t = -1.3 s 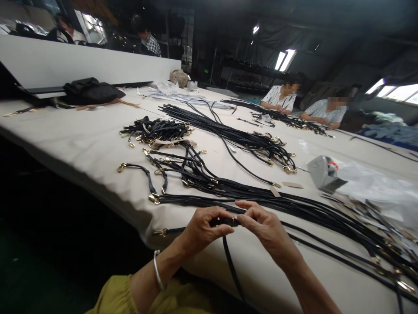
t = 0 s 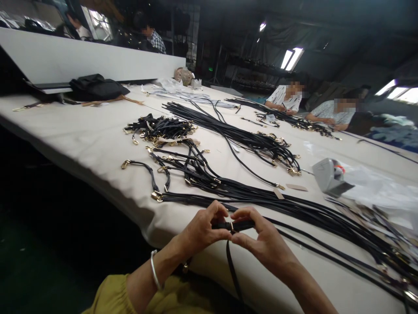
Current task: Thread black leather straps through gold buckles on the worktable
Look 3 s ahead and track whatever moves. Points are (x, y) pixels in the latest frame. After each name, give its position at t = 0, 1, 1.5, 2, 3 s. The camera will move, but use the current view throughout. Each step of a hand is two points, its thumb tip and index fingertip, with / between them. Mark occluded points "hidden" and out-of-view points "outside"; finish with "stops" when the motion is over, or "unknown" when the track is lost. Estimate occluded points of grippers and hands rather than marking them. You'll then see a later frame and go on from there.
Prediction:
black leather strap with gold buckle: (232, 226) (255, 245) (226, 230) (253, 222) (223, 223)
left hand: (232, 237)/(227, 221) (219, 239)/(217, 252) (173, 208)/(169, 222) (218, 210)/(215, 214) (217, 227)/(216, 219)
right hand: (230, 235)/(232, 222) (246, 253)/(246, 251) (266, 227)/(266, 246) (364, 205)/(358, 212) (227, 220)/(226, 224)

